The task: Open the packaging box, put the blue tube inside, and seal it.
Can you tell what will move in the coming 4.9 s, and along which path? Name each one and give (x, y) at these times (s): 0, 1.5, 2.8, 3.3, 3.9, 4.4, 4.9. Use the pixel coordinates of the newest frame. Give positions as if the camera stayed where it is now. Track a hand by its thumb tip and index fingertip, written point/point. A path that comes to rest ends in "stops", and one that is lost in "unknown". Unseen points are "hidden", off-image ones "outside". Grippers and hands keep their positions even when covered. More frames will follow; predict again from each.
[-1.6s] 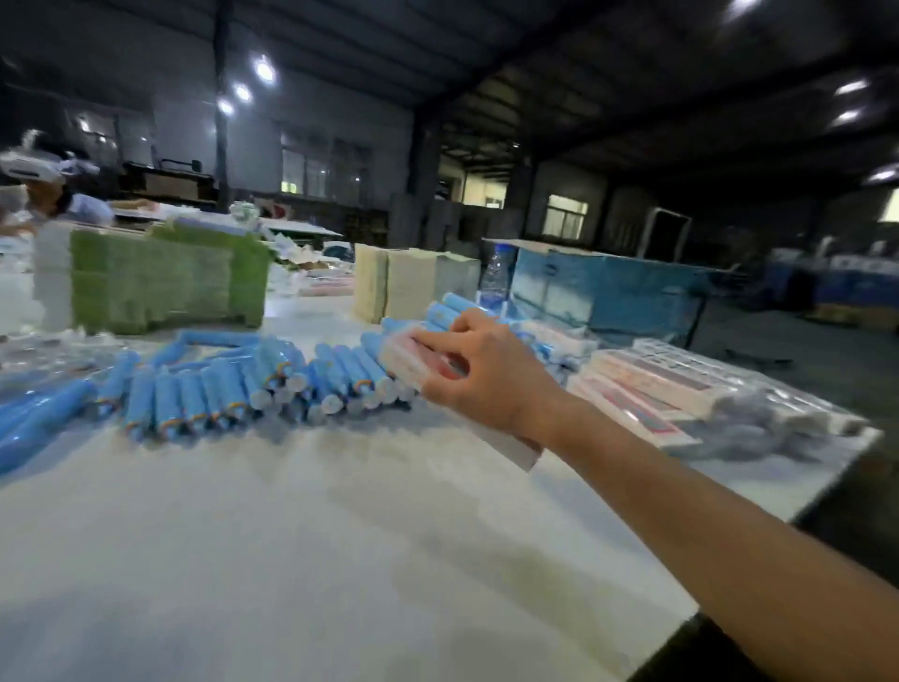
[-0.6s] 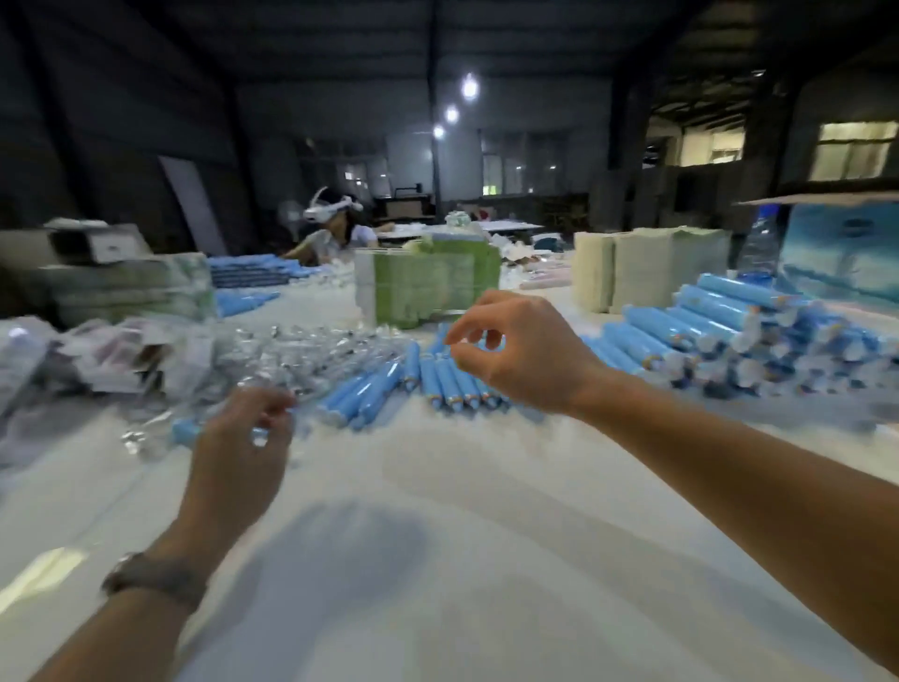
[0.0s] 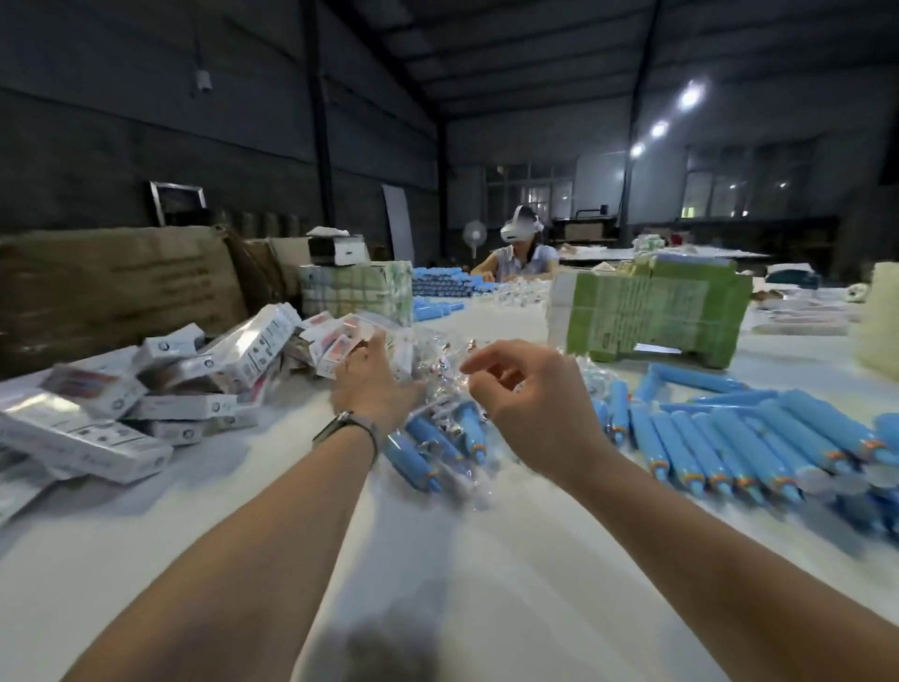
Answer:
white and pink toothbrush box: (393, 352) (453, 406) (491, 412) (500, 436) (369, 383) (397, 400) (448, 402)
blue tube-shaped toothbrush handle: hidden (623, 407) (547, 308) (518, 344) hidden hidden hidden
left hand: (429, 379)/(378, 338) (499, 483)/(473, 422) (514, 442)/(466, 412) (501, 430)/(500, 423) (390, 407)/(368, 403) (416, 406)/(393, 405) (458, 423)/(432, 421)
right hand: (475, 377)/(458, 374) (583, 469)/(555, 454) (569, 242)/(590, 225) (538, 308)/(521, 299) (467, 409)/(439, 379) (429, 387)/(425, 391) (504, 278)/(567, 225)

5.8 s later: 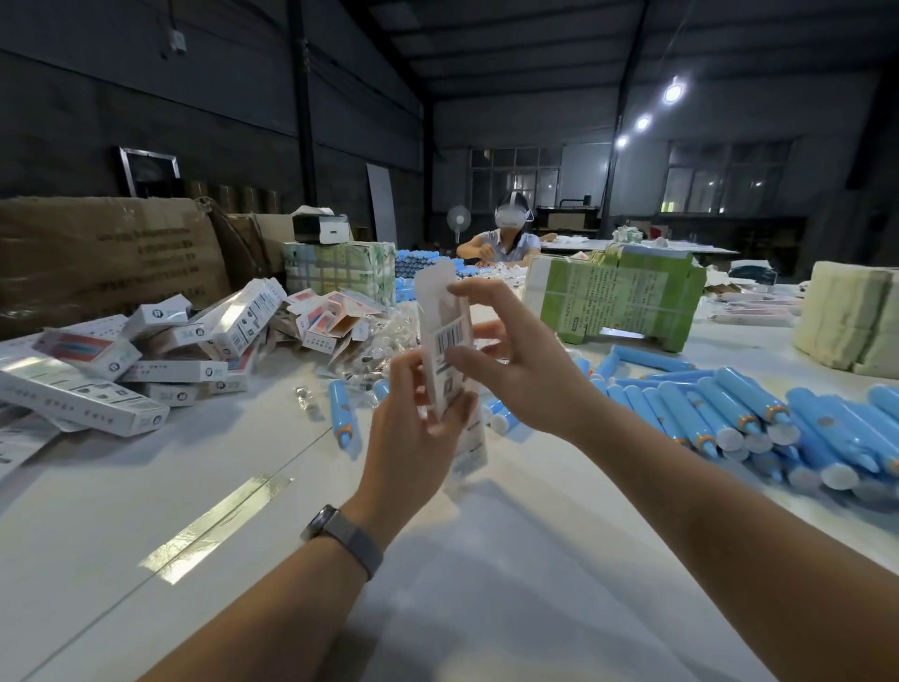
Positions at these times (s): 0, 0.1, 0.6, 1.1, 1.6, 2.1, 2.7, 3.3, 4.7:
white and pink toothbrush box: (452, 382) (463, 404) (471, 426) (479, 435) (479, 439) (482, 440) (486, 440) stops
left hand: (471, 390)/(440, 364) (483, 399)/(451, 361) (458, 367)/(457, 325) (474, 373)/(473, 343) (468, 372)/(450, 328) (479, 379)/(464, 346) (480, 376)/(470, 347) (487, 384)/(476, 335) (493, 391)/(480, 348)
right hand: (448, 346)/(444, 293) (454, 349)/(465, 282) (480, 356)/(493, 316) (494, 367)/(490, 343) (489, 361)/(481, 322) (484, 354)/(472, 343) (491, 355)/(485, 345) (480, 354)/(482, 353) (490, 350)/(479, 341)

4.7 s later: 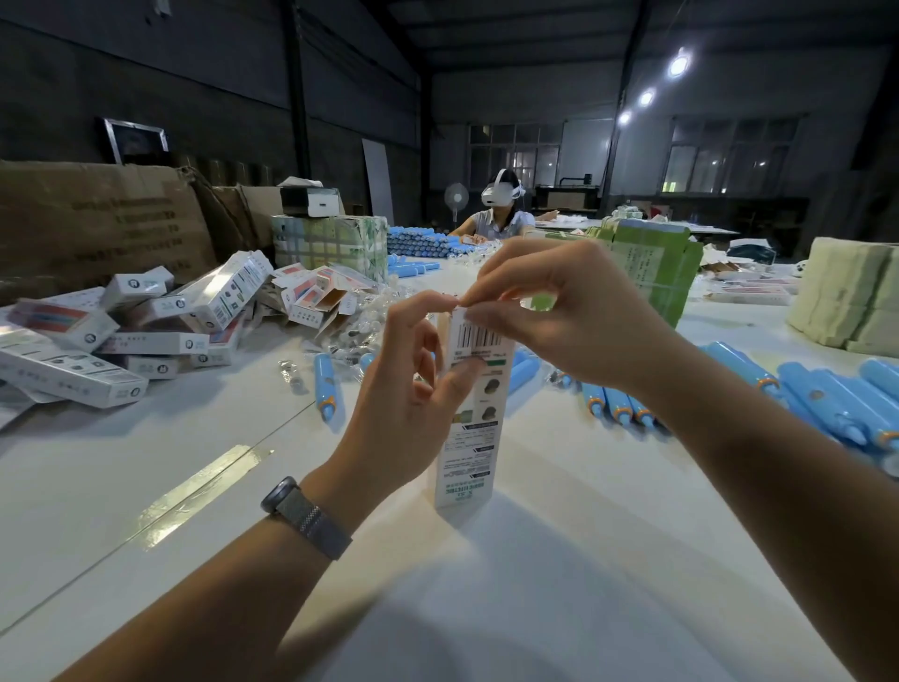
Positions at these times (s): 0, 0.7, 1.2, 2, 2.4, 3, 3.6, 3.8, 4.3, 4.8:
white and pink toothbrush box: (471, 408) (465, 410) (468, 409) (463, 404) (468, 362) outside outside outside hidden hidden
left hand: (473, 359)/(458, 312) (465, 351)/(445, 325) (468, 350)/(458, 318) (455, 340)/(444, 293) (432, 324)/(401, 296) unknown
right hand: (469, 315)/(457, 305) (473, 330)/(475, 305) (473, 323)/(475, 312) (454, 325)/(450, 281) (459, 384)/(458, 268) unknown

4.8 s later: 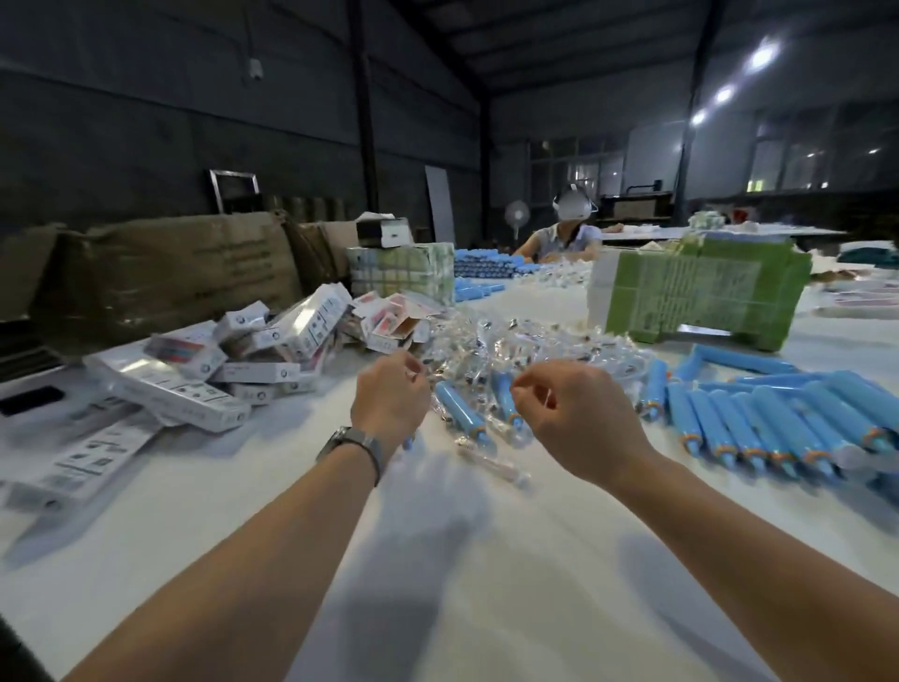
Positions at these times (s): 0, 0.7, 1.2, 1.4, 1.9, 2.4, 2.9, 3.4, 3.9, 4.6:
white and pink toothbrush box: hidden (410, 314) (421, 347) (419, 339) (596, 385) (566, 425) (565, 426) (557, 405) (540, 392) (558, 391)
blue tube-shaped toothbrush handle: (684, 416) (684, 416) (684, 416) (684, 416) (684, 416) (681, 410) (678, 405) (692, 394) (647, 284) (591, 322)
left hand: (417, 372)/(422, 371) (429, 344)/(435, 332) (448, 368)/(424, 355) (425, 342)/(424, 342) (538, 298)/(575, 335) (566, 373)/(574, 351) (574, 383)/(558, 365) (579, 385)/(551, 351) (563, 380)/(530, 356) (580, 392)/(546, 365)
right hand: (516, 389)/(509, 396) (491, 374)/(476, 373) (498, 380)/(482, 381) (518, 390)/(501, 381) (574, 394)/(580, 385) (603, 433)/(577, 371) (667, 443)/(654, 437) (718, 343)/(719, 349) (776, 192)/(764, 210) (616, 268)/(632, 257)

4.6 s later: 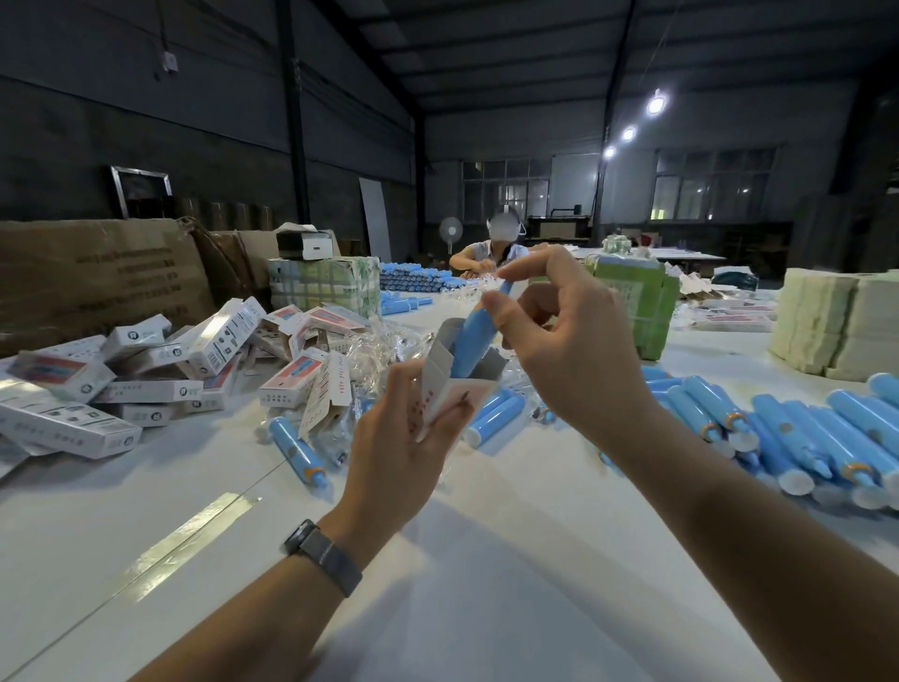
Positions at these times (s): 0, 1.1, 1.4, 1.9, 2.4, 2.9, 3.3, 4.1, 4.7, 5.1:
white and pink toothbrush box: (445, 401) (379, 382) (403, 380) (420, 395) (412, 397) (417, 416) (431, 432) (429, 442) stops
brush head in clear wrapper: hidden (476, 345) (460, 320) (451, 325) hidden hidden hidden hidden hidden hidden
left hand: (464, 401)/(434, 377) (400, 371)/(364, 367) (426, 388)/(392, 373) (447, 394)/(408, 377) (444, 398)/(404, 373) (425, 382)/(406, 365) (408, 374)/(414, 339) (411, 368)/(416, 345) (407, 375)/(411, 350) (406, 375)/(416, 357)
right hand: (486, 291)/(499, 282) (472, 334)/(457, 333) (454, 313)/(473, 282) (444, 324)/(467, 308) (423, 353)/(437, 354) (428, 360)/(424, 325) (428, 375)/(455, 327) (425, 374)/(449, 348) (420, 378)/(436, 320) (426, 358)/(429, 358)

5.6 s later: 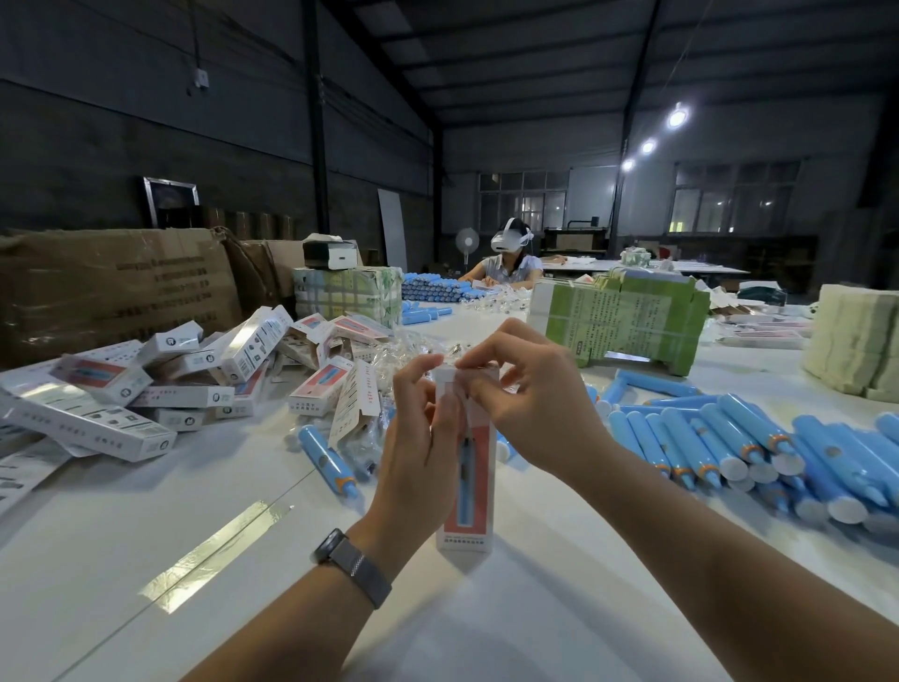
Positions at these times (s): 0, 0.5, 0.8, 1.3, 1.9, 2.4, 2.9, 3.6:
left hand: (449, 386)/(455, 365) (461, 391)/(464, 366) (466, 393)/(466, 359) (472, 396)/(475, 352) (469, 393)/(467, 352) (463, 389)/(471, 370) (455, 387)/(459, 373) (456, 387)/(458, 373)
right hand: (455, 372)/(456, 370) (456, 362)/(458, 367) (458, 358)/(461, 366) (471, 352)/(476, 358) (466, 364)/(475, 370) (480, 382)/(463, 356) (477, 379)/(481, 359) (474, 372)/(480, 364)

